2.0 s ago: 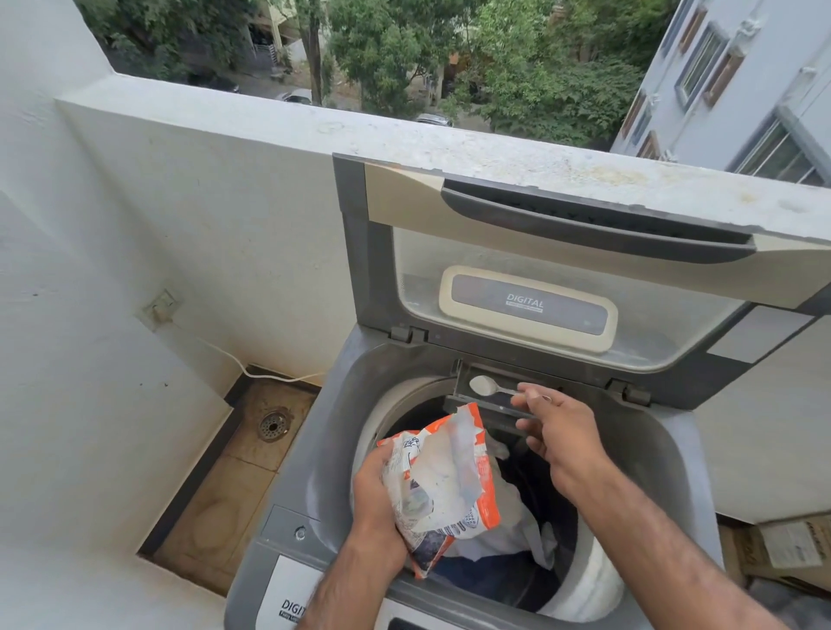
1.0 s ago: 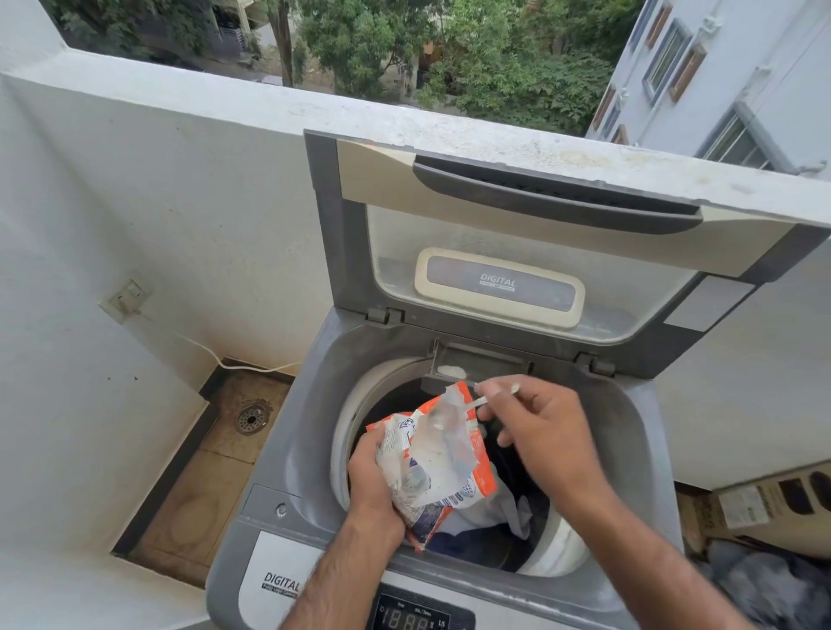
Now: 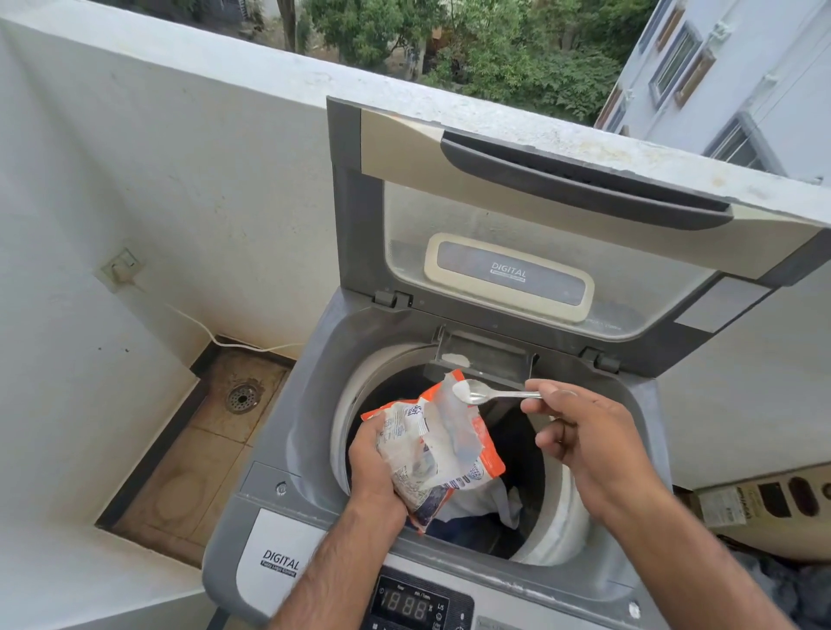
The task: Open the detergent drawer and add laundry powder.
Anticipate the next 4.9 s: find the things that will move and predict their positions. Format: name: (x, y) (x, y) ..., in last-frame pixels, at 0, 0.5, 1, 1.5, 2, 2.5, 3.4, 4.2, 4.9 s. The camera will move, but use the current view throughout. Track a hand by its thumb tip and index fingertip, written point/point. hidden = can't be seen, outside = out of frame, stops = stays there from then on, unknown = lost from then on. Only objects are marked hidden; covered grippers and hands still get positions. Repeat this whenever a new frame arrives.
orange and white detergent packet: (434, 444) (435, 445) (436, 445) (440, 447) (469, 446) (622, 509) outside hidden hidden
small white plastic spoon: (493, 394) (496, 347) (490, 351) (491, 404) (518, 426) (620, 467) hidden hidden hidden
left hand: (392, 411)/(419, 411) (387, 414)/(417, 416) (389, 412)/(418, 414) (397, 411)/(424, 413) (436, 406)/(470, 405) (565, 422)/(598, 419) outside unknown
right hand: (545, 394)/(527, 388) (525, 353)/(517, 343) (513, 360)/(504, 347) (516, 390)/(504, 392) (554, 431)/(547, 382) (706, 461)/(655, 434) outside unknown

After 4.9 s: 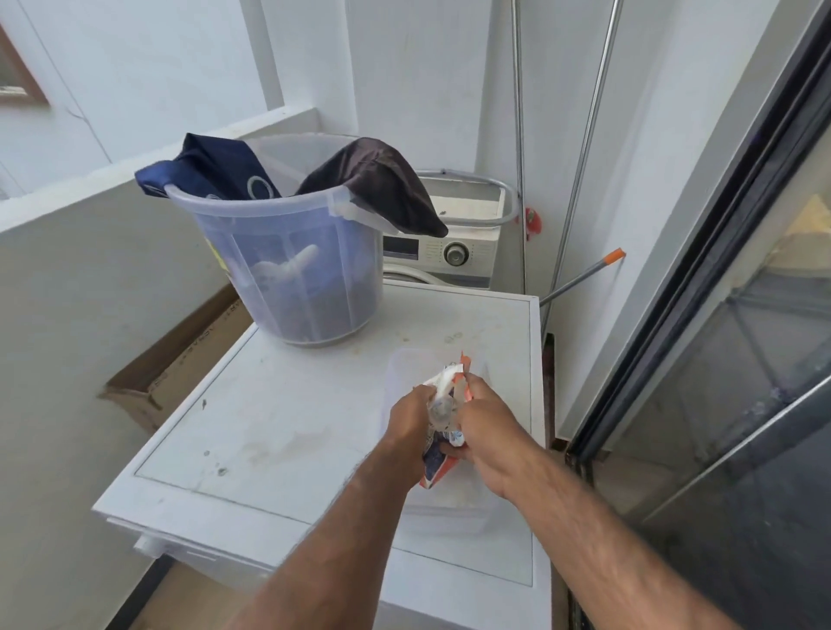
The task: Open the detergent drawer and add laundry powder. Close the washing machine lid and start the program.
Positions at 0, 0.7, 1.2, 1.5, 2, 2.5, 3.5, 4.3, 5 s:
orange and white detergent packet: (445, 418) (435, 456) (312, 565) hidden hidden hidden hidden hidden hidden
left hand: (437, 395)/(455, 406) (409, 422)/(407, 399) outside outside unknown
right hand: (452, 402)/(440, 375) (460, 415)/(452, 341) (7, 587)/outside outside unknown

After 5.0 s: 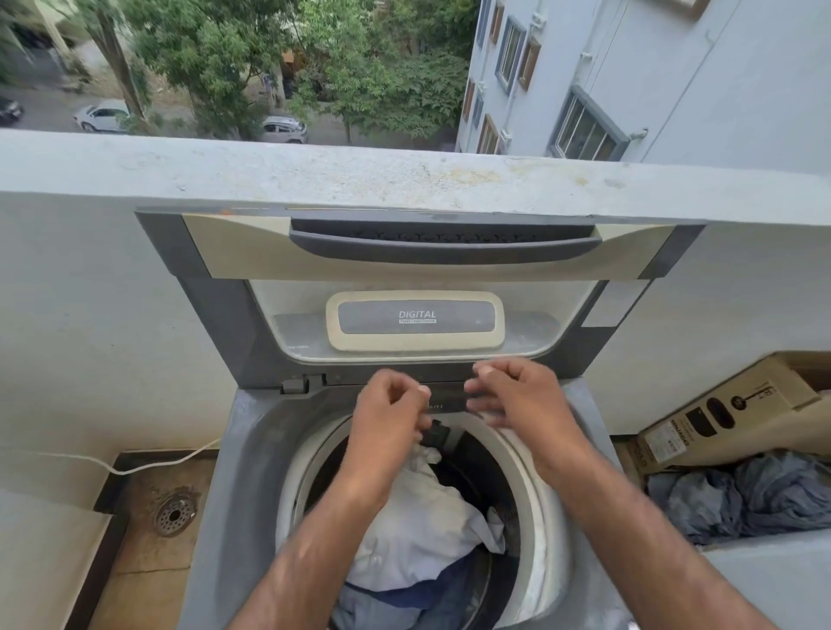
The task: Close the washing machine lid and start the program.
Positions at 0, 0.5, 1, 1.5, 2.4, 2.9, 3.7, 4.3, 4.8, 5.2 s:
grey and cream washing machine lid: (421, 299) (433, 310) (433, 311) (437, 334) (445, 517) (435, 523) (436, 522) (440, 523) (445, 534) (445, 534)
left hand: (420, 387)/(421, 389) (430, 282)/(420, 258) (456, 259)/(429, 258) (451, 302)/(433, 304) (468, 557)/(452, 618) (451, 584)/(439, 623) (445, 595)/(436, 629) (444, 616)/(426, 618) outside outside
right hand: (483, 368)/(473, 367) (498, 279)/(499, 238) (491, 260)/(493, 257) (506, 319)/(511, 312) (518, 585)/(521, 588) (490, 601)/(489, 594) (476, 611)/(474, 605) outside/(485, 600) outside outside

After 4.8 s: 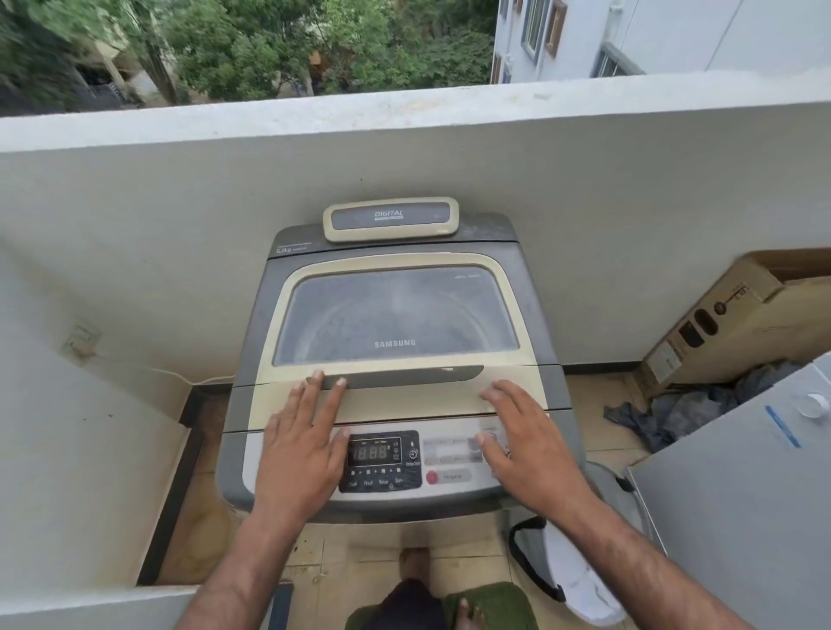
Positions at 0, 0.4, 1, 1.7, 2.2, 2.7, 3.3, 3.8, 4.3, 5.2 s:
left hand: (344, 426)/(338, 378) (343, 439)/(330, 391) (339, 446)/(329, 397) (336, 450)/(328, 400) (336, 450)/(329, 400) (346, 468)/(331, 399) (353, 500)/(328, 397) stops
right hand: (478, 433)/(481, 388) (511, 473)/(515, 421) (521, 523)/(527, 445) (530, 537)/(521, 460) (534, 520)/(519, 464) (518, 542)/(515, 472) (490, 522)/(483, 459) (458, 566)/(441, 487) (456, 574)/(445, 498) (438, 536)/(434, 473)

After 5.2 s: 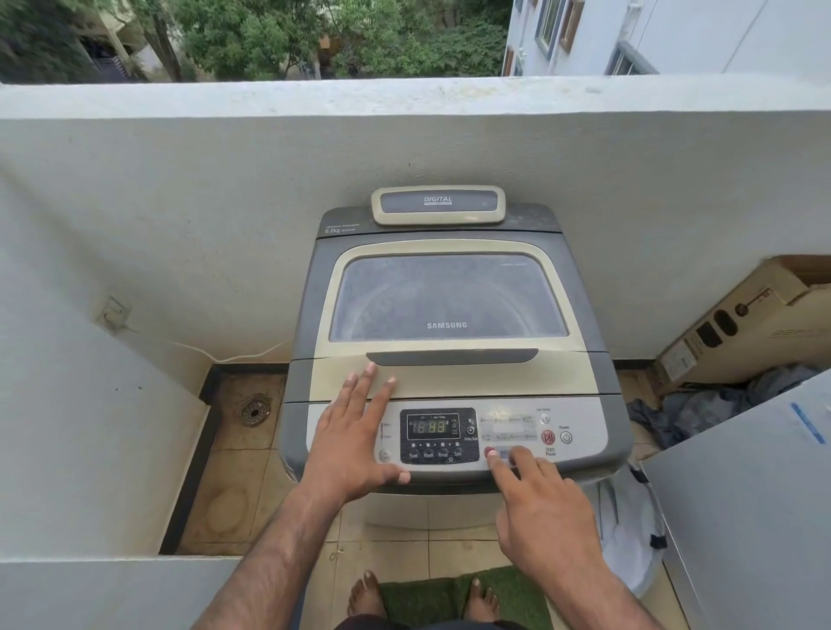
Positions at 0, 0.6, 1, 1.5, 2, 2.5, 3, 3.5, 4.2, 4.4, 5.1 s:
right hand: (501, 505)/(492, 447) (500, 501)/(491, 437) (498, 490)/(488, 435) (505, 506)/(491, 449) (500, 493)/(487, 436) (498, 486)/(486, 434) (499, 491)/(487, 439) (495, 484)/(485, 433) (493, 484)/(486, 436) (499, 492)/(487, 436) (540, 487)/(538, 488)

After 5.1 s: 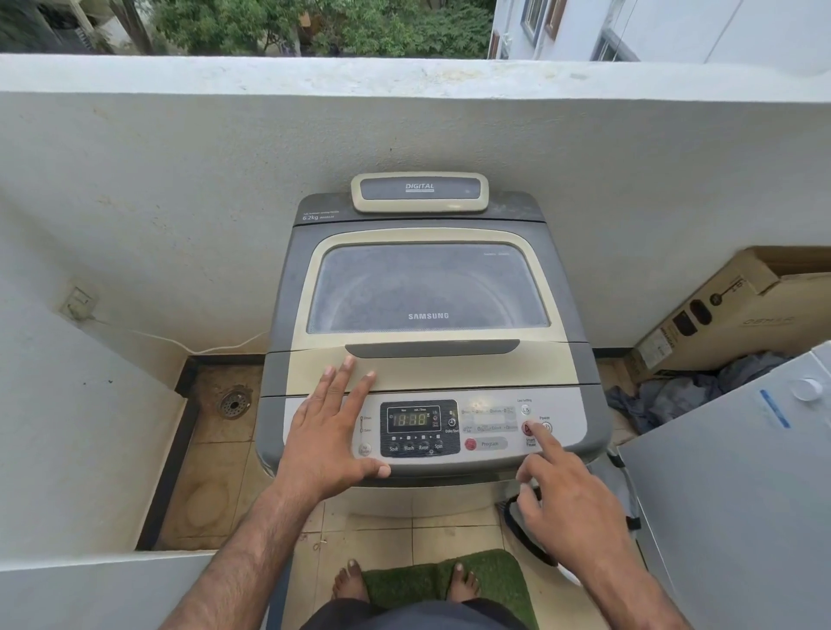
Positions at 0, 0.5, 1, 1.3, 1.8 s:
right hand: (521, 479)/(519, 480) (523, 497)/(529, 505) (521, 503)/(523, 513) (508, 503)/(514, 516) (507, 492)/(502, 483)

